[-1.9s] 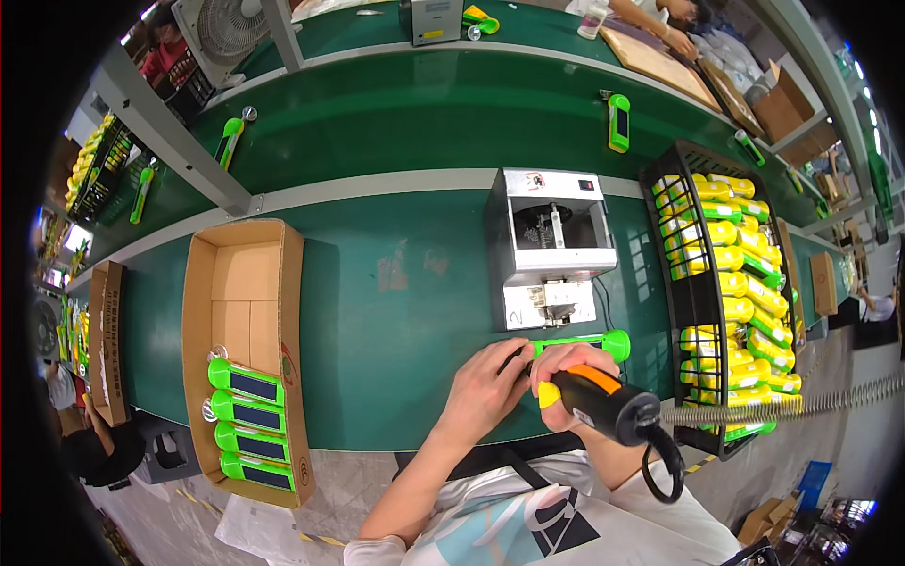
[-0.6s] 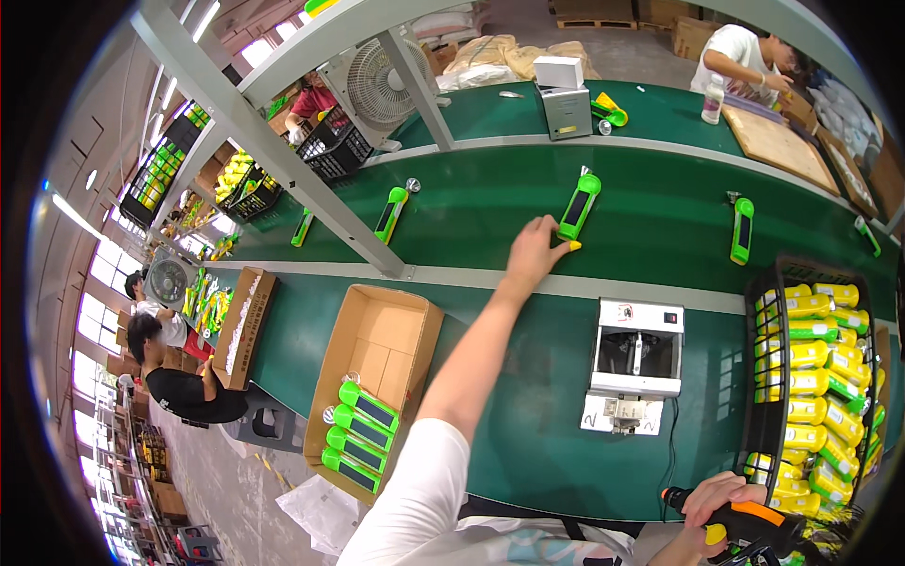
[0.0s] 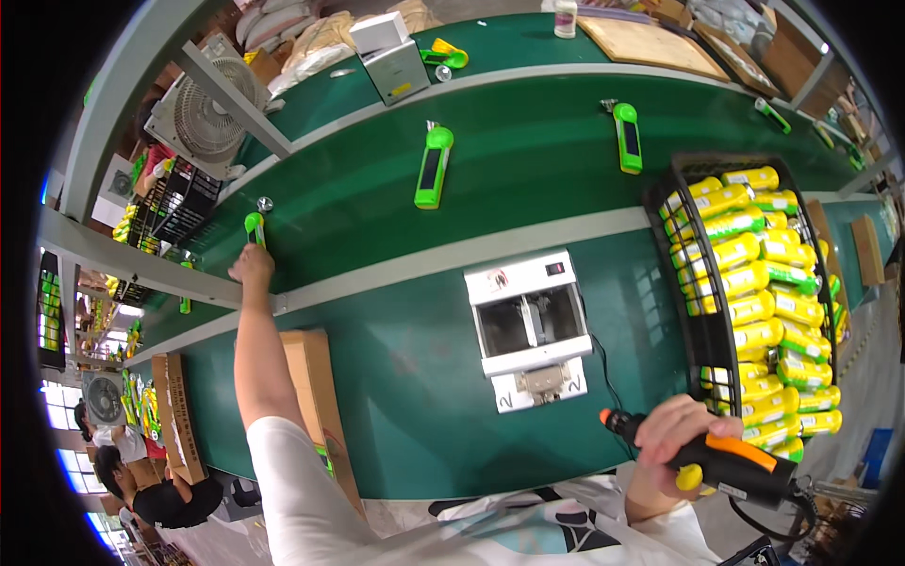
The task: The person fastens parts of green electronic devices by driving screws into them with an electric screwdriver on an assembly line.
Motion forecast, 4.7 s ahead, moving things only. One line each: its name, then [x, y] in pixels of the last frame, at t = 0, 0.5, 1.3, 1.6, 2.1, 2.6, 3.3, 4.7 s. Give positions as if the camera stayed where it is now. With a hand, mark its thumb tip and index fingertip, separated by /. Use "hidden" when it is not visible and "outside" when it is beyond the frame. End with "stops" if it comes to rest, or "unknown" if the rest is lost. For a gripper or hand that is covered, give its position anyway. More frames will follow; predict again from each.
black and orange electric screwdriver: [714, 458] [657, 435] [628, 457] [637, 475] [586, 481] [567, 479] [565, 492] [610, 465]
green and yellow solar flashlight: [256, 236] [343, 361] [422, 446] [471, 459] [495, 454] [496, 454] [477, 463] [541, 434]
left hand: [259, 253]/[249, 253] [353, 393]/[325, 369] [414, 473]/[401, 451] [447, 480]/[448, 457] [468, 473]/[474, 449] [469, 474]/[474, 450] [471, 472]/[475, 449] [533, 453]/[538, 424]
right hand: [662, 483]/[719, 423] [605, 449]/[634, 381] [585, 452]/[616, 405] [608, 480]/[640, 429] [563, 493]/[573, 438] [533, 492]/[552, 446] [523, 491]/[550, 452] [580, 473]/[599, 406]

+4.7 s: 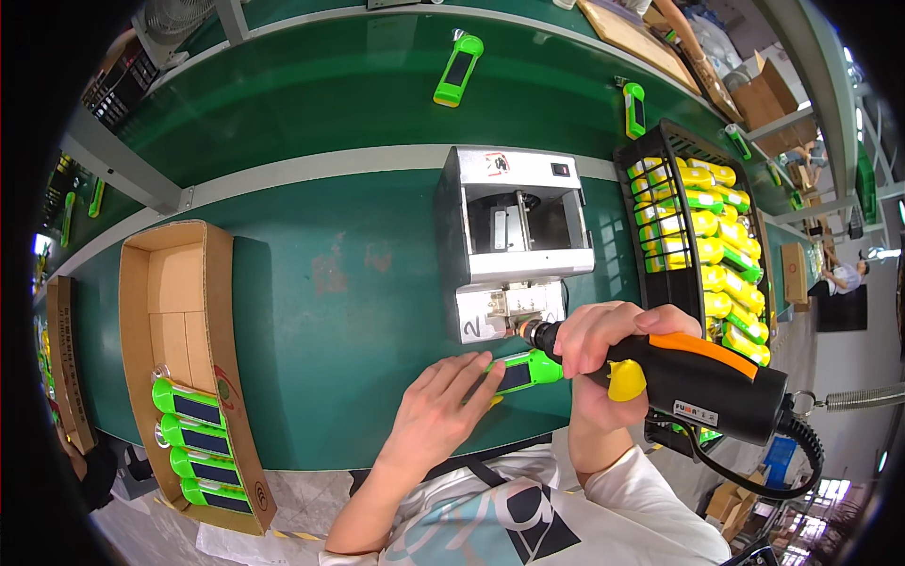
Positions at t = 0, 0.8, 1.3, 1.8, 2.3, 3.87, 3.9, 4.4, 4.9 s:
black and orange electric screwdriver: [672, 376] [666, 393] [686, 402] [677, 412] [658, 423] [694, 382] [692, 384] [678, 409] [681, 388]
left hand: [484, 405]/[498, 366] [480, 404]/[501, 370] [487, 401]/[500, 364] [482, 401]/[500, 366] [482, 399]/[500, 365] [436, 415]/[450, 382] [434, 415]/[449, 384] stops
right hand: [636, 391]/[646, 307] [618, 431]/[660, 346] [660, 411]/[676, 341] [645, 428]/[661, 367] [605, 429]/[634, 378] [658, 388]/[682, 318] [656, 390]/[682, 320] [615, 416]/[655, 350] [655, 393]/[664, 338]

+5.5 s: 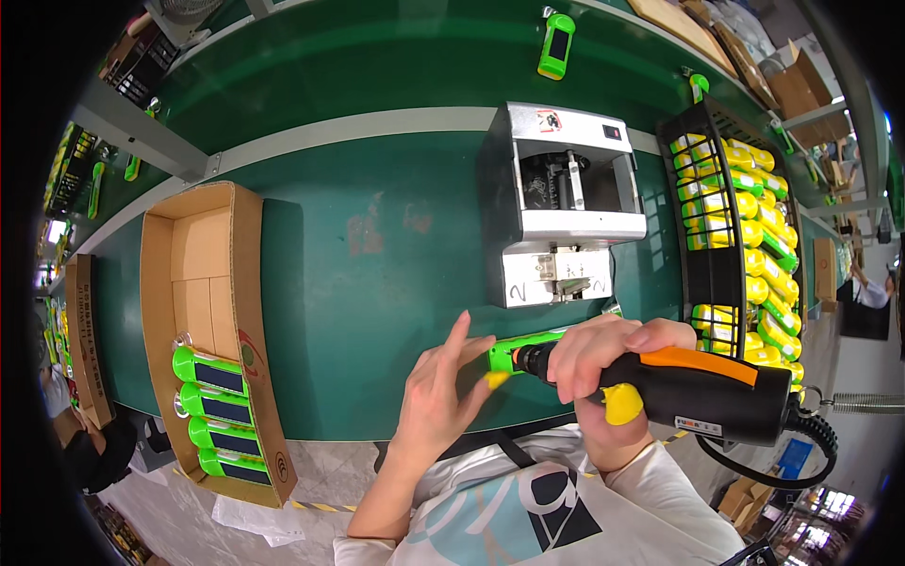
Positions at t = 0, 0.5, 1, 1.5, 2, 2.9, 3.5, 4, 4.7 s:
black and orange electric screwdriver: [667, 386] [640, 377] [617, 399] [589, 421] [714, 430] [735, 352] [726, 374] [644, 423] [594, 446]
left hand: [487, 380]/[468, 315] [486, 377]/[470, 308] [490, 374]/[475, 307] [490, 371]/[476, 303] [491, 371]/[476, 300] [496, 382]/[490, 362] [493, 387]/[499, 354] [491, 387]/[502, 351] [500, 377]/[507, 347]
right hand: [623, 407]/[636, 341] [595, 371]/[606, 333] [549, 412]/[579, 349] [498, 413]/[546, 369] [703, 443]/[735, 377] [691, 353]/[727, 300] [711, 392]/[727, 318] [600, 436]/[626, 386] [513, 430]/[556, 396]

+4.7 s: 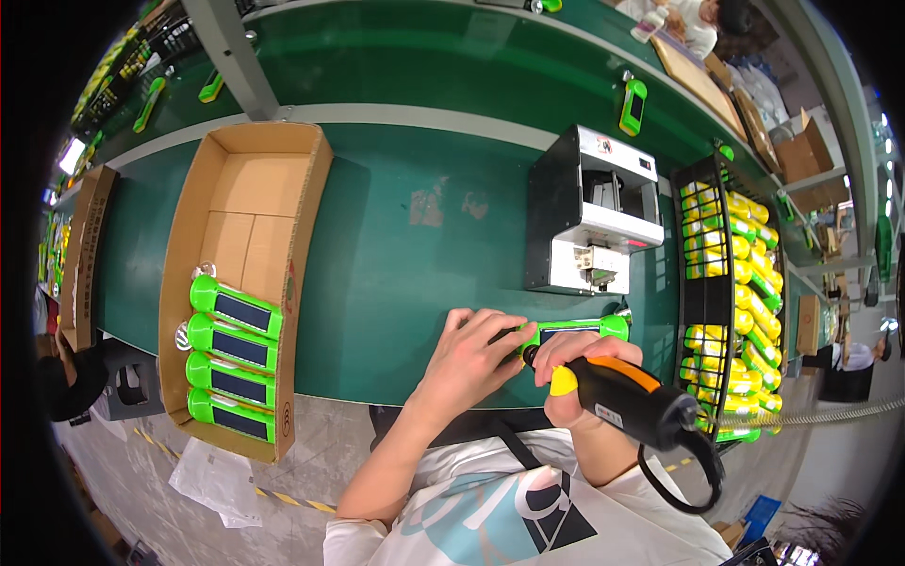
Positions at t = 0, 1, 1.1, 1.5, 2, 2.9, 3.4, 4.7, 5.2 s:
black and orange electric screwdriver: [622, 396] [726, 386] [735, 389] [734, 412] [733, 360] [756, 340] [754, 315] [725, 342] [712, 330]
green and yellow solar flashlight: [570, 331] [580, 357] [577, 361] [452, 234] [534, 37] [581, 65] stops
green and yellow solar flashlight: [236, 307] [236, 307] [236, 307] [236, 307] [236, 307] [206, 244] [556, 337] [549, 330] [553, 330]
left hand: [519, 360]/[532, 330] [512, 350]/[522, 324] [494, 365]/[501, 337] [366, 289]/[347, 259] [493, 94]/[483, 71] [216, 282]/[150, 217] [534, 362]/[570, 322] [509, 351]/[545, 320] unknown
right hand: [553, 380]/[591, 352] [687, 368]/[716, 329] [701, 378]/[722, 339] [715, 408]/[724, 374] [703, 350]/[720, 318] [734, 333]/[743, 289] [716, 283]/[736, 258] [680, 311]/[709, 288] [666, 298]/[689, 281]

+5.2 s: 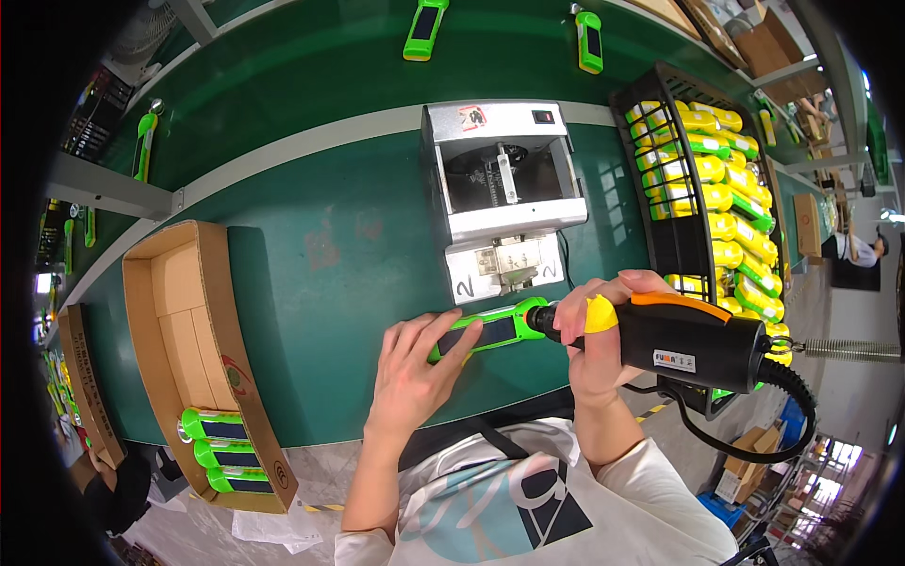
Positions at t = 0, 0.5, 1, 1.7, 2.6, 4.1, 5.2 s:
black and orange electric screwdriver: [662, 338] [647, 345] [620, 360] [681, 338] [677, 362] [679, 347] [675, 344]
right hand: [592, 306]/[627, 271] [558, 312]/[607, 280] [527, 326]/[574, 304] [620, 320]/[687, 292] [632, 360]/[687, 317] [659, 359]/[691, 314] [617, 366]/[702, 311]

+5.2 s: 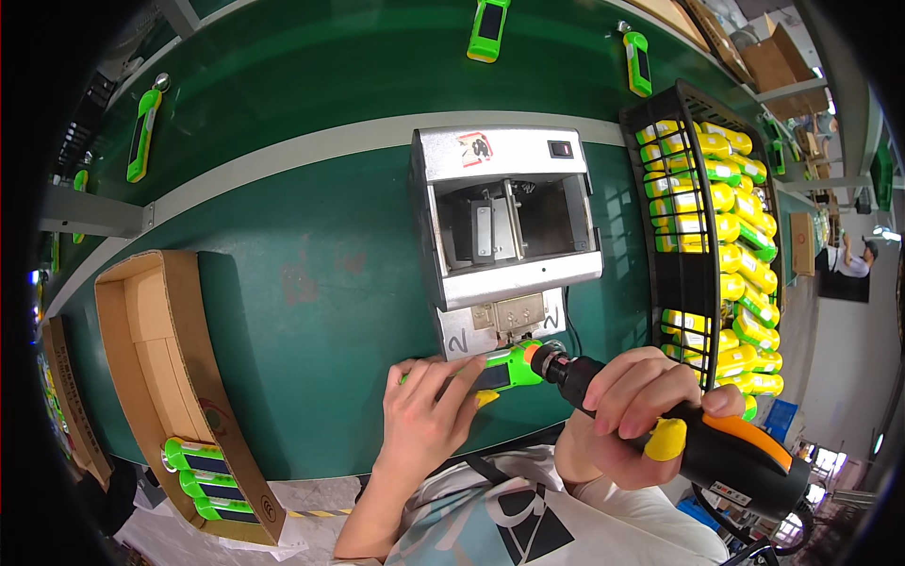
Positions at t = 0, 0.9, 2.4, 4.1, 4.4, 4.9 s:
black and orange electric screwdriver: [686, 432] [670, 428] [623, 467] [690, 437] [670, 450] [683, 431]
left hand: [467, 397]/[480, 364] [467, 395]/[482, 361] [468, 388]/[488, 355] [467, 396]/[483, 362] [469, 398]/[480, 362] [428, 408]/[435, 375]
right hand: [623, 449]/[717, 397] [614, 402]/[623, 359] [542, 443]/[589, 422] [640, 441]/[705, 387] [572, 448]/[674, 401] [578, 398]/[651, 365]

